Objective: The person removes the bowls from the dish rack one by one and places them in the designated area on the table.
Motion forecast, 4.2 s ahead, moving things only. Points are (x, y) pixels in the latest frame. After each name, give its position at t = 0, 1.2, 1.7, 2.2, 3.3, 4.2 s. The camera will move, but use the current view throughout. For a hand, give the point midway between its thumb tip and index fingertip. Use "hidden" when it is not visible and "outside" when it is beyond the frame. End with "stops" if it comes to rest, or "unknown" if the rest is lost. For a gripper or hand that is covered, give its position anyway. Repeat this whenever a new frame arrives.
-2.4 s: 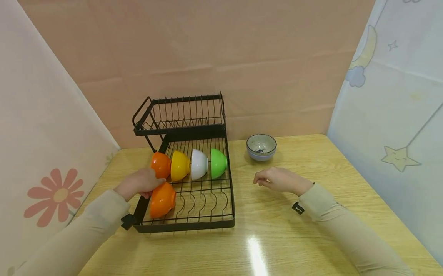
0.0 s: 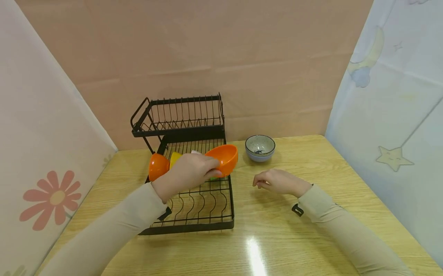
orange plastic bowl: (222, 161) (227, 169) (227, 169) (225, 168) (225, 169) (232, 163)
left hand: (220, 177) (228, 190) (229, 190) (227, 189) (226, 190) (227, 176)
right hand: (260, 188) (259, 189) (256, 176) (244, 168) (239, 186) (244, 179)

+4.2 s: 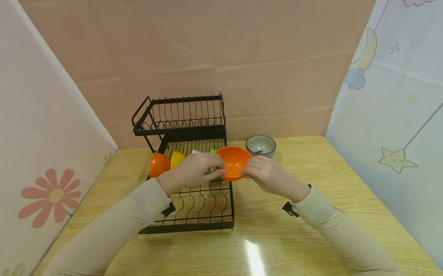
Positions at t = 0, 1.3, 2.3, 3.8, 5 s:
orange plastic bowl: (233, 163) (237, 163) (239, 161) (294, 140) (292, 148)
left hand: (228, 176) (207, 197) (205, 201) stops
right hand: (245, 179) (249, 178) (252, 176) (298, 144) (294, 154)

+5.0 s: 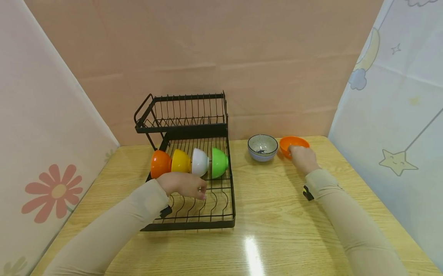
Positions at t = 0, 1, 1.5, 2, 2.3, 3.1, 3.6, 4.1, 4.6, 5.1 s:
left hand: (207, 201) (207, 202) (207, 201) (207, 202) (211, 189) (218, 160) (221, 166) (221, 163) (219, 160) (216, 158)
right hand: (297, 155) (290, 141) (264, 161) (262, 188) stops

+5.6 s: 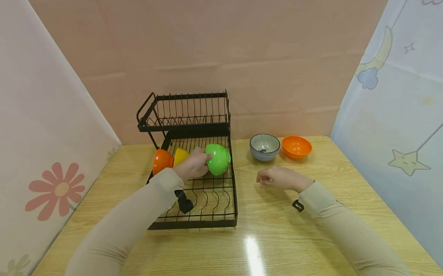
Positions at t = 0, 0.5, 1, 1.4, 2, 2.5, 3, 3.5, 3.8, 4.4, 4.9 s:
green plastic bowl: (218, 159) (224, 151) (231, 161) (234, 167) (236, 166) stops
left hand: (214, 153) (224, 148) (234, 175) (230, 184) (229, 184) (231, 183) (232, 182) stops
right hand: (264, 185) (264, 185) (264, 185) (265, 186) (265, 184) (264, 157) (248, 179) (248, 183) stops

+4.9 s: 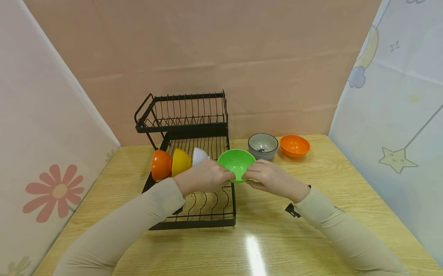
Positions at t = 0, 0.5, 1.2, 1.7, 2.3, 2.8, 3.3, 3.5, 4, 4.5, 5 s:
green plastic bowl: (237, 166) (238, 163) (239, 163) (240, 165) (243, 160) (266, 141) (293, 127) (295, 133) (295, 140) stops
left hand: (233, 182) (236, 174) (213, 176) (213, 197) stops
right hand: (248, 182) (249, 181) (251, 182) (251, 183) (255, 179) (276, 155) (295, 140) (296, 143) (298, 148) stops

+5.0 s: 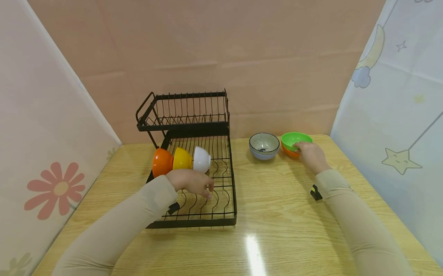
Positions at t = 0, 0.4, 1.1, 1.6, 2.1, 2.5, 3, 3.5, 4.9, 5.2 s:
left hand: (214, 197) (214, 198) (214, 199) (214, 199) (214, 198) (214, 199) (214, 199) (214, 199) (214, 163) (200, 145)
right hand: (301, 149) (301, 150) (299, 153) (299, 153) (298, 155) (297, 153) (289, 145) (269, 167) (269, 180) (269, 179)

